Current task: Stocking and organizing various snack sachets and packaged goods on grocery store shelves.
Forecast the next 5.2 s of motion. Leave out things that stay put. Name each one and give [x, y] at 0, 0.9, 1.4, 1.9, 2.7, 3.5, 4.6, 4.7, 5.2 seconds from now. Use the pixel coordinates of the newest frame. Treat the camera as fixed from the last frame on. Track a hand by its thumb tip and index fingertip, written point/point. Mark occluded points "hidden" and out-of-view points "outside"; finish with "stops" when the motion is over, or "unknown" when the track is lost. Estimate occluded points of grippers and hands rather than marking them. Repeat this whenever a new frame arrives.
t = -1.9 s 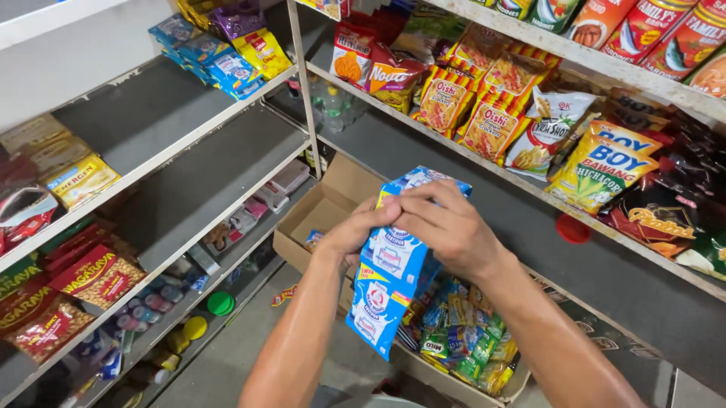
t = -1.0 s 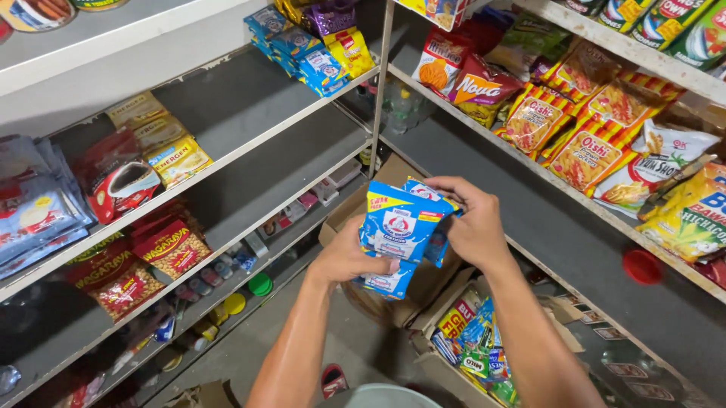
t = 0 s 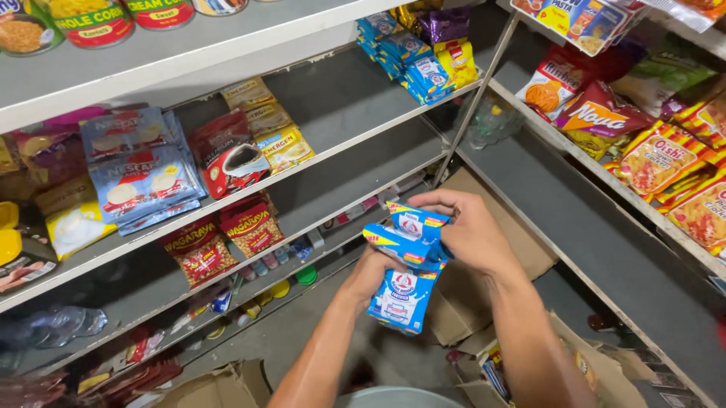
folded bundle of blue Bear Brand milk sachets: [406, 261] [371, 170] [393, 130] [379, 97] [383, 81] [385, 79] [364, 69] stops
long strip of blue Bear Brand milk sachets: [406, 51] [406, 51] [406, 51] [406, 51] [406, 51] [406, 51] [447, 16] [456, 7] [515, 90]
left hand: [403, 258]/[410, 238] [348, 150]/[360, 160] [399, 165]/[388, 140] [384, 105]/[371, 109] [382, 94]/[373, 102] [365, 63]/[352, 52] [421, 76]/[426, 77] [431, 85]/[437, 88] [437, 119]/[454, 135]
right hand: [432, 234]/[409, 212] [363, 167]/[373, 139] [393, 92]/[388, 102] [363, 62]/[367, 61] [396, 110]/[401, 91] [386, 100]/[383, 81] [466, 16]/outside [474, 10]/outside [517, 58]/[543, 56]

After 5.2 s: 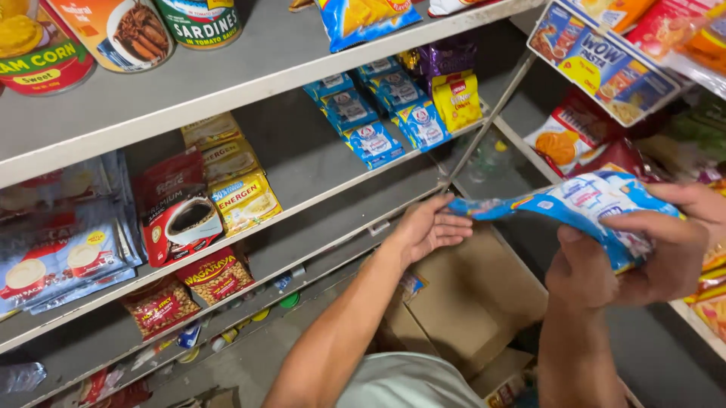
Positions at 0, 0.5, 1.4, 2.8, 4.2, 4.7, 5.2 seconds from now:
long strip of blue Bear Brand milk sachets: [550, 204] [481, 323] outside [444, 345] [400, 366] [399, 378] [431, 339]
left hand: [441, 195]/[461, 213] [413, 329]/[401, 337] outside [411, 391]/[406, 364] [380, 377]/[339, 356] [380, 376]/[353, 352] [366, 350]/[363, 322]
right hand: [574, 220]/[615, 221] [588, 380]/[587, 348] outside/[622, 357] [536, 283]/[552, 264] [403, 363]/[401, 339] [404, 386]/[394, 343] [548, 326]/[568, 306]

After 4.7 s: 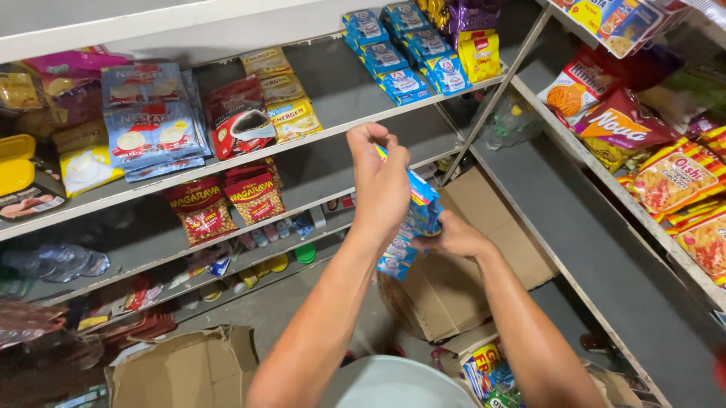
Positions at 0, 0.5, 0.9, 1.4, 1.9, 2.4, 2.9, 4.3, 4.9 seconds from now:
long strip of blue Bear Brand milk sachets: [411, 213] [438, 179] [436, 158] [466, 151] [482, 246] [452, 184] [468, 157] [447, 175] [411, 164]
left hand: [402, 150]/[385, 130] [386, 204]/[384, 186] [400, 222]/[396, 201] [407, 269]/[412, 262] [382, 219]/[379, 209] [456, 190]/[446, 152] [485, 133]/[465, 75] [460, 144]/[465, 130] [396, 82]/[398, 90]
right hand: [413, 245]/[407, 215] [523, 124]/[535, 100] [490, 95]/[500, 68] [564, 60]/[587, 32] [645, 201]/[646, 158] [501, 244]/[499, 239] [452, 252]/[438, 215] [540, 105]/[481, 78] [434, 216]/[458, 135]

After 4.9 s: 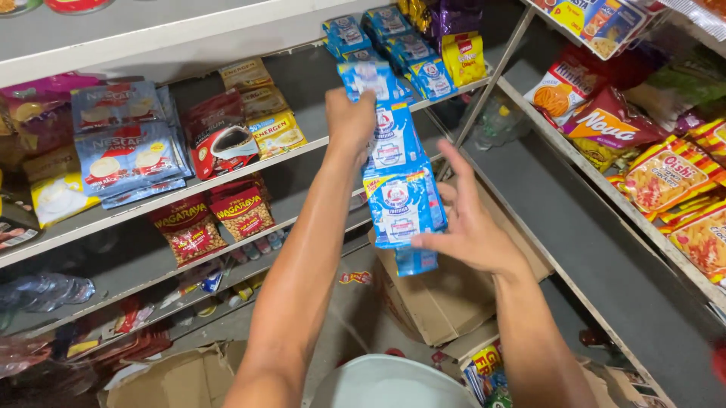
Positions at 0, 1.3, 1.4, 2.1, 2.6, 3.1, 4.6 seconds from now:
folded bundle of blue Bear Brand milk sachets: [355, 51] [355, 51] [355, 51] [355, 51] [355, 51] [355, 51] [380, 76]
long strip of blue Bear Brand milk sachets: [395, 176] [429, 209] [431, 200] [424, 149] [429, 85] [433, 51] [428, 41]
left hand: [376, 93]/[379, 101] [427, 229]/[450, 210] [417, 240]/[441, 210] [384, 95]/[415, 74] [384, 28]/[400, 24] [393, 29]/[385, 16] [367, 84]/[361, 68]
right hand: [416, 236]/[439, 151] [472, 172]/[427, 185] [457, 183]/[427, 182] [449, 198]/[432, 178] [453, 132]/[453, 111] [447, 70]/[462, 59] [399, 81]/[417, 51]

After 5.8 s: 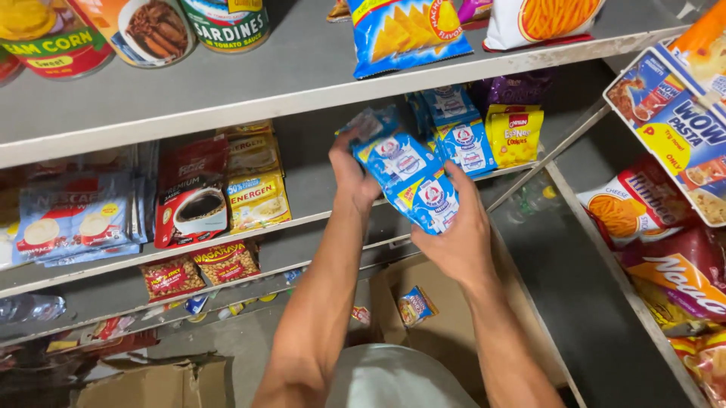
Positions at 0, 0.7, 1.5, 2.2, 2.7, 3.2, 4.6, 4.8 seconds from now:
folded bundle of blue Bear Brand milk sachets: [399, 165] [458, 124] [393, 188] [445, 105] [455, 115] [448, 110] [449, 82] [450, 83]
left hand: [356, 128]/[379, 121] [384, 48]/[396, 34] [355, 139]/[370, 118] [386, 49]/[392, 37] [418, 73]/[419, 66] [417, 72]/[420, 59] [407, 59]/[395, 46] [408, 63]/[403, 49]
right hand: [417, 228]/[451, 166] [469, 180]/[507, 118] [421, 243]/[463, 212] [447, 152]/[479, 109] [451, 147]/[481, 116] [447, 151]/[472, 120] [437, 155]/[472, 138] [440, 154]/[469, 135]

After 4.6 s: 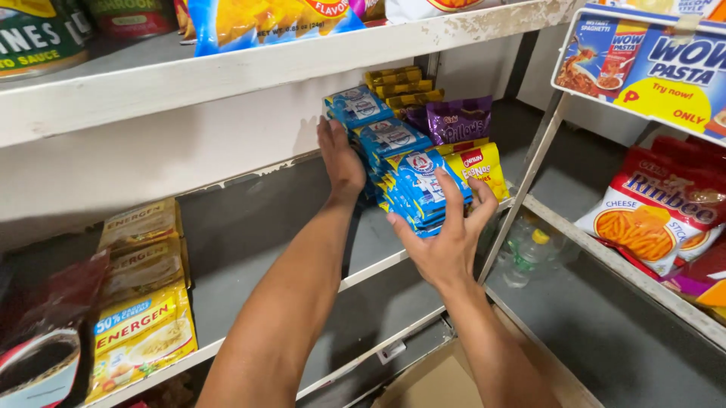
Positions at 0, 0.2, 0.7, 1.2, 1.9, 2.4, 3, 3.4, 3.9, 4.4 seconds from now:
folded bundle of blue Bear Brand milk sachets: [395, 147] [396, 147] [405, 166] stops
left hand: [334, 123]/[321, 119] [336, 127]/[330, 120] [330, 206]/[326, 161] outside unknown
right hand: [398, 215]/[439, 173] [404, 215]/[435, 173] [480, 286]/[535, 244] outside unknown

